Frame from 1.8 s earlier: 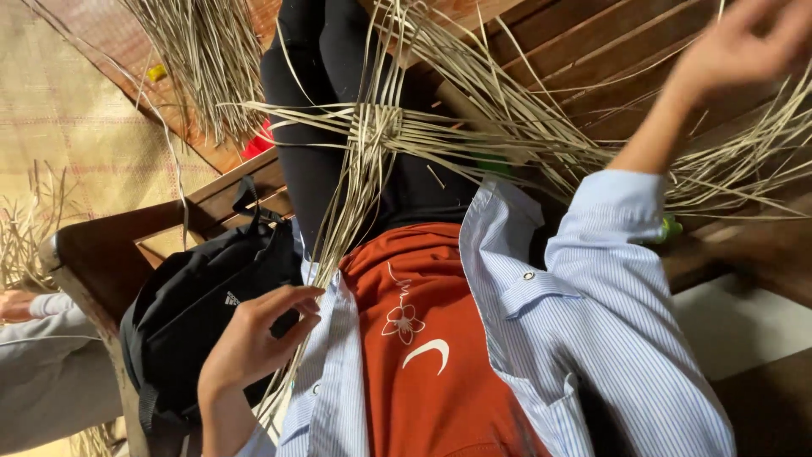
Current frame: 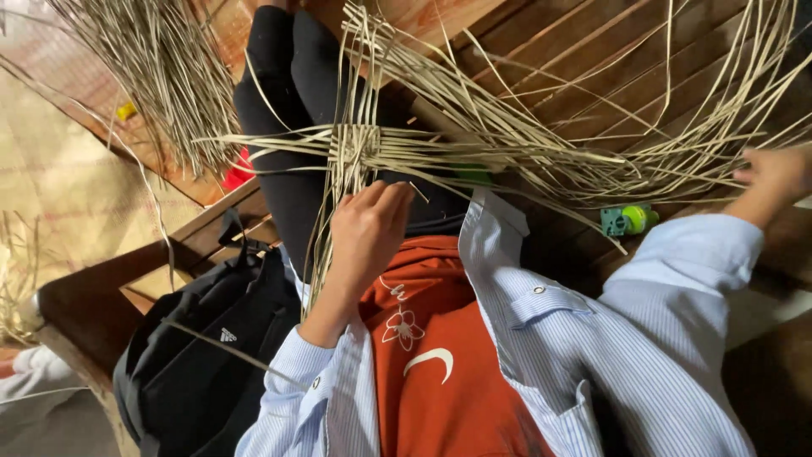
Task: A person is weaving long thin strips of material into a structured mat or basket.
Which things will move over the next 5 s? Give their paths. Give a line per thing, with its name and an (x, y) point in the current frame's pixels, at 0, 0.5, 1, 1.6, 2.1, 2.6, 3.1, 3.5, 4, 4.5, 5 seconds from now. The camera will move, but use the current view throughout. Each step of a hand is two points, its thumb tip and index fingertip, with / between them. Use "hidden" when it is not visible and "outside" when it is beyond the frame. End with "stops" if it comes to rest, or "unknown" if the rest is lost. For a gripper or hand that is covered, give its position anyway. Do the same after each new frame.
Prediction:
flat bamboo scraper stick: (433, 117) (433, 117) (433, 117) (419, 107) (369, 103) (291, 110) (257, 116) outside (273, 129) (99, 234) (214, 177)
single long straw strip: hidden hidden hidden hidden (330, 25) (297, 97) (261, 128) (261, 89) (233, 109) (339, 49) (375, 100)
left hand: (410, 190)/(406, 194) (355, 200)/(354, 205) (222, 182)/(223, 175) (272, 191)/(275, 187) (386, 153)/(340, 108) (307, 107)/(300, 73) (280, 130)/(263, 90) outside (304, 128)/(292, 92) (91, 201)/(124, 149) (239, 177)/(248, 138)
right hand: (743, 144)/(758, 142) (704, 116)/(720, 115) (648, 7)/(644, 4) (422, 122)/(417, 85) (345, 93)/(370, 66) (309, 102)/(309, 124) (357, 80)/(363, 93) outside (305, 140)/(310, 155) outside unknown

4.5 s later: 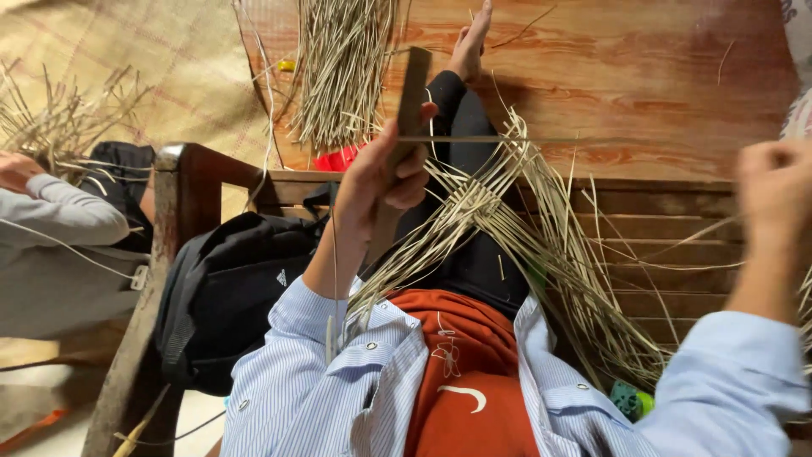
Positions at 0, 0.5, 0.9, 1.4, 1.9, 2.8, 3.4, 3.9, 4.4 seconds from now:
flat bamboo scraper stick: (401, 146) (501, 163) (463, 112) (455, 128) (371, 136) (441, 129) (242, 125) (315, 188) (346, 213)
single long straw strip: (571, 140) (564, 185) (559, 217) (574, 207) (671, 150) (559, 132) (649, 125) (715, 121) (533, 96)
left hand: (391, 122)/(432, 107) (481, 173)/(497, 153) (461, 118)/(468, 112) (449, 127)/(458, 118) (356, 110)/(393, 106) (437, 109)/(450, 99) (235, 110)/(235, 91) (322, 192)/(310, 188) (433, 149)/(444, 166)

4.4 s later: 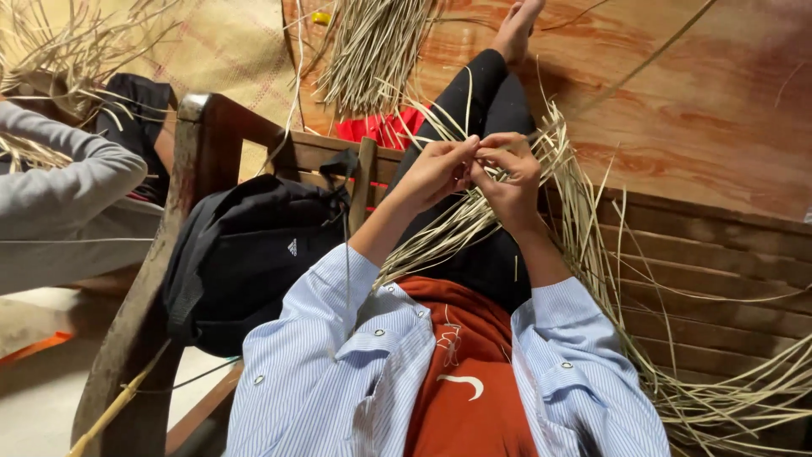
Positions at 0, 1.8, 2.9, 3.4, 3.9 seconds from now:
single long straw strip: (596, 99) (735, 220) (717, 176) (643, 191) (596, 230)
left hand: (475, 138)/(482, 158) (395, 93)/(409, 92) (436, 145)/(445, 136) (419, 167)/(419, 167) (474, 207)/(473, 194)
right hand: (470, 158)/(473, 151) outside/(786, 192) unknown

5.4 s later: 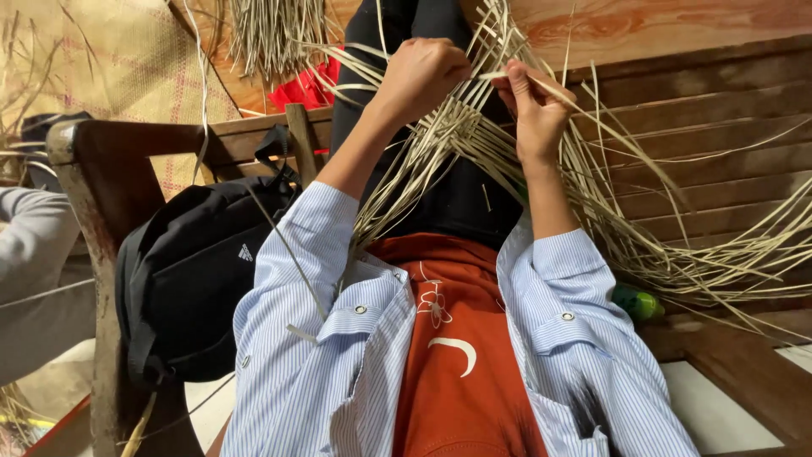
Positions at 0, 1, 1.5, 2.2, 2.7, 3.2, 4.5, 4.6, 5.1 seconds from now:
single long straw strip: (565, 102) (467, 92) (467, 96) hidden hidden hidden (545, 63) hidden hidden
left hand: (470, 70)/(463, 78) (440, 79)/(446, 79) (439, 87)/(441, 81) (452, 96)/(442, 84) (452, 99)/(459, 89) (450, 103)/(446, 89) (452, 102)/(445, 91) (456, 107)/(444, 91) (451, 96)/(449, 92)
right hand: (514, 74)/(512, 69) (472, 100)/(469, 87) (473, 104)/(469, 92) (460, 122)/(468, 105) (457, 100)/(469, 107) (459, 99)/(470, 94) (557, 0)/(551, 15) (534, 6)/(546, 24) (478, 101)/(475, 88)

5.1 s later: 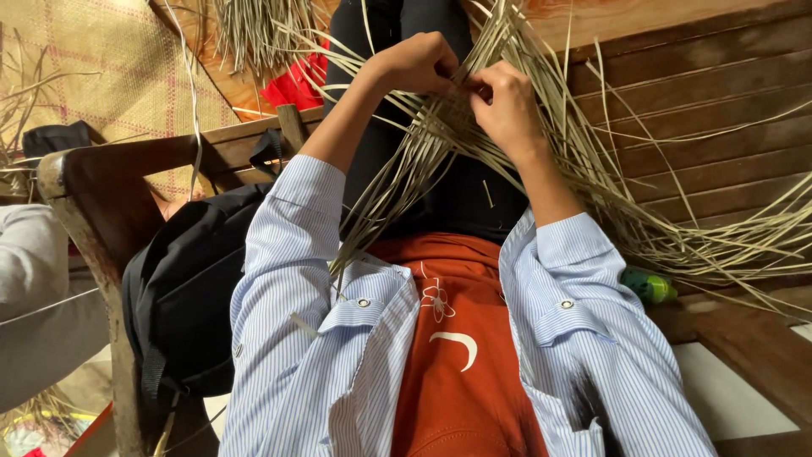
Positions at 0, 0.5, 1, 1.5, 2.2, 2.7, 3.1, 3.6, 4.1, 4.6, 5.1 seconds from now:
single long straw strip: hidden hidden hidden hidden hidden hidden (432, 67) (419, 64) (422, 66) (457, 69) hidden
right hand: (472, 95)/(469, 82) (468, 116)/(483, 98) (466, 119)/(479, 94) (466, 120)/(481, 100) (453, 88)/(462, 86) (446, 119)/(447, 119) (430, 149)/(430, 147) (481, 91)/(478, 83) (472, 85)/(484, 87) (466, 82)/(474, 90) (467, 119)/(454, 124)

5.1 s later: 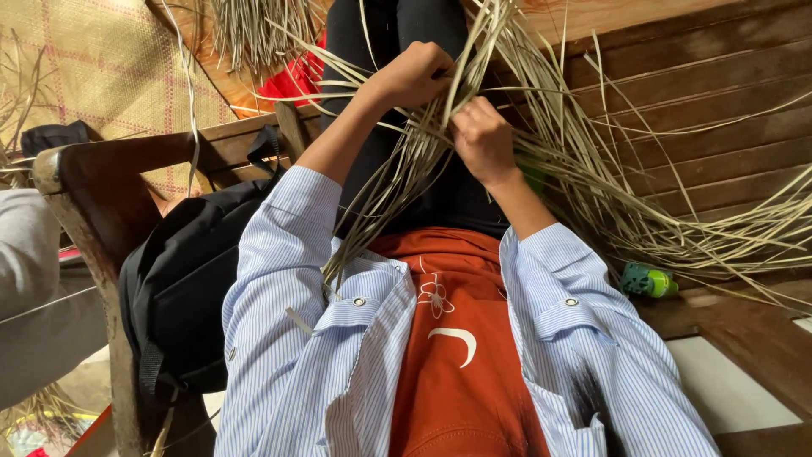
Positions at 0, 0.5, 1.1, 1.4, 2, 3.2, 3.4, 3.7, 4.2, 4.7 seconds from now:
left hand: (443, 83)/(435, 88) (443, 89)/(434, 91) (447, 94)/(444, 93) (452, 97)/(448, 94) (452, 101)/(438, 96) (453, 97)/(431, 94) (459, 97)/(433, 90) (450, 97)/(444, 90) (453, 92)/(432, 89) (455, 103)/(436, 102)
right hand: (466, 112)/(453, 116) (469, 126)/(479, 108) (462, 127)/(484, 89) (456, 121)/(480, 104) (456, 124)/(478, 110) (459, 119)/(459, 100) (466, 101)/(487, 69) (469, 92)/(486, 64) (464, 111)/(484, 76) (473, 100)/(491, 72)

